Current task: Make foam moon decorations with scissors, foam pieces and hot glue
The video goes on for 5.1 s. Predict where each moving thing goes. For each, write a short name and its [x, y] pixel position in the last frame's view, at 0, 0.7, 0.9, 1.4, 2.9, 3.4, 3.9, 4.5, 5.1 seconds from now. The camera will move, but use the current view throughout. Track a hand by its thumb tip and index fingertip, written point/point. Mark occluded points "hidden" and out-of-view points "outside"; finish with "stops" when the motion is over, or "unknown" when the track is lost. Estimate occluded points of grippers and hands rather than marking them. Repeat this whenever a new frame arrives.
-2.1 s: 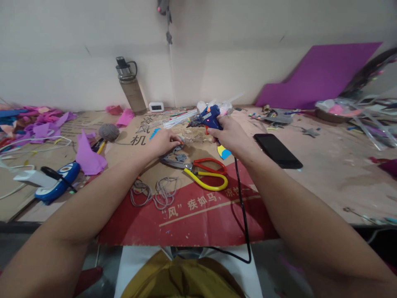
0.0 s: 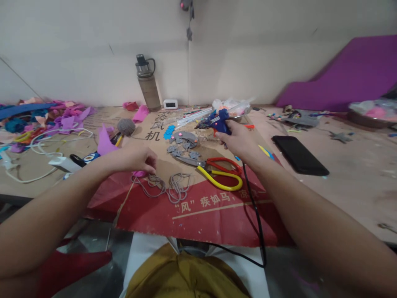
blue hot glue gun: [218, 122] [213, 127] [212, 127] [213, 127] [210, 128] [205, 128] [206, 128] [206, 129] [208, 126]
gray yarn length: [152, 185] [154, 175] [152, 176] [150, 175] [151, 173] [151, 176] [151, 171] [148, 173] [154, 175]
left hand: [156, 171]/[154, 173] [157, 155]/[158, 156] [155, 156]/[155, 159] [152, 150]/[152, 153] [149, 142]/[151, 140] [155, 145]/[146, 147] [168, 126]/[169, 129] [155, 147]/[151, 154] [161, 145]/[162, 147]
right hand: [215, 133]/[214, 127] [211, 137]/[212, 132] [212, 137]/[211, 131] [211, 137]/[211, 131] [209, 137]/[208, 128] stops

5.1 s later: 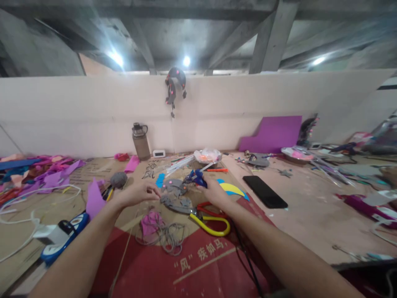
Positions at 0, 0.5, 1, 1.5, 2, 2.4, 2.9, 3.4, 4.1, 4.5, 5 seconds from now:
left hand: [160, 199]/[160, 201] [167, 190]/[164, 192] [171, 178]/[169, 178] [179, 181]/[180, 181] [179, 180]/[180, 180] [178, 179]/[179, 179] [181, 181]/[181, 181] [180, 182]/[182, 182] [178, 179]/[180, 180] stops

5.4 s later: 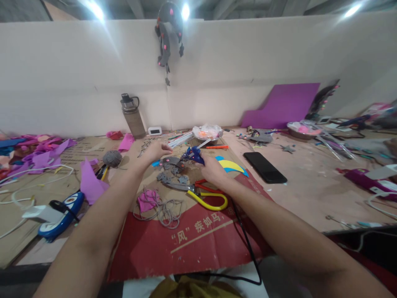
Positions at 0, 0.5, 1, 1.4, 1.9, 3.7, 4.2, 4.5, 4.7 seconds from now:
blue hot glue gun: [194, 155] [194, 154] [194, 155] [197, 152] [203, 151] [209, 148] [209, 151] [209, 152] hidden
gray foam moon with dangling stars: [172, 162] [172, 162] [172, 162] [172, 162] [175, 166] [172, 163] [173, 158] [174, 152] [172, 142]
left hand: [171, 153]/[172, 153] [171, 154]/[172, 153] [172, 155]/[173, 154] [173, 156]/[174, 156] [178, 161]/[179, 161] [163, 156]/[163, 156] [163, 159]/[163, 157] [165, 152]/[164, 151] [163, 140]/[161, 139]
right hand: [194, 162]/[194, 156] [197, 163]/[194, 156] [198, 164]/[194, 159] [198, 161]/[196, 154] [203, 159]/[202, 157] [207, 153]/[207, 153] [210, 156]/[211, 157] [211, 155]/[213, 158] unknown

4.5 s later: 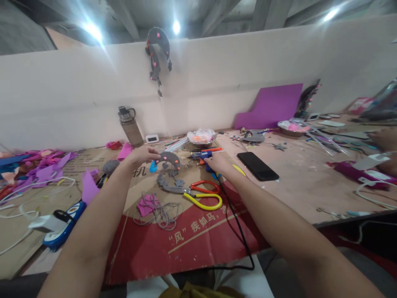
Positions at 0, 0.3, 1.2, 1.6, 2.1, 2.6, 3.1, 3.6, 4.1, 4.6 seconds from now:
gray foam moon with dangling stars: [169, 158] [167, 148] [170, 139] [172, 140] [169, 144] [174, 135] [177, 117] [186, 109] [180, 105] [171, 91]
left hand: [161, 158]/[160, 157] [158, 148]/[157, 146] [158, 139]/[156, 140] [163, 142]/[162, 143] [160, 143]/[160, 145] [148, 150]/[149, 155] [152, 158]/[153, 164] [155, 159]/[155, 166] stops

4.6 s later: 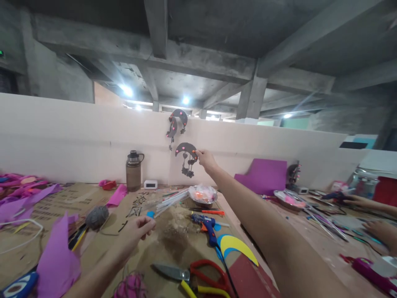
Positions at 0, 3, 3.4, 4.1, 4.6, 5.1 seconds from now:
gray foam moon with dangling stars: [187, 149] [176, 123] [160, 128] [136, 200] [138, 203] [139, 204]
left hand: [159, 220]/[154, 228] [154, 221]/[152, 229] [142, 206]/[143, 205] [146, 208]/[147, 206] [147, 210]/[149, 209] [148, 211]/[149, 212]
right hand: [196, 150]/[194, 156] [183, 119]/[181, 121] [171, 134]/[173, 139] [150, 204]/[153, 211] [152, 206]/[153, 210] [151, 201]/[153, 203]

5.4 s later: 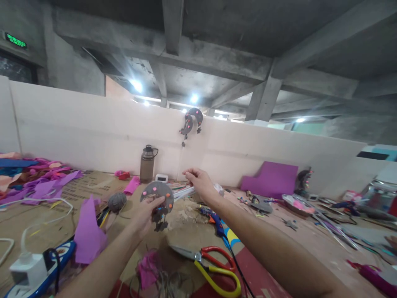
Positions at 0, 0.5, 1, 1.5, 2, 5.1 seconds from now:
gray foam moon with dangling stars: [158, 192] [156, 190] [154, 189] [153, 189] [156, 189] [191, 117]
right hand: [185, 174]/[183, 175] [191, 155]/[195, 157] [188, 158]/[188, 160] [166, 197]/[166, 202] [169, 196]/[172, 201] [193, 117]/[194, 118]

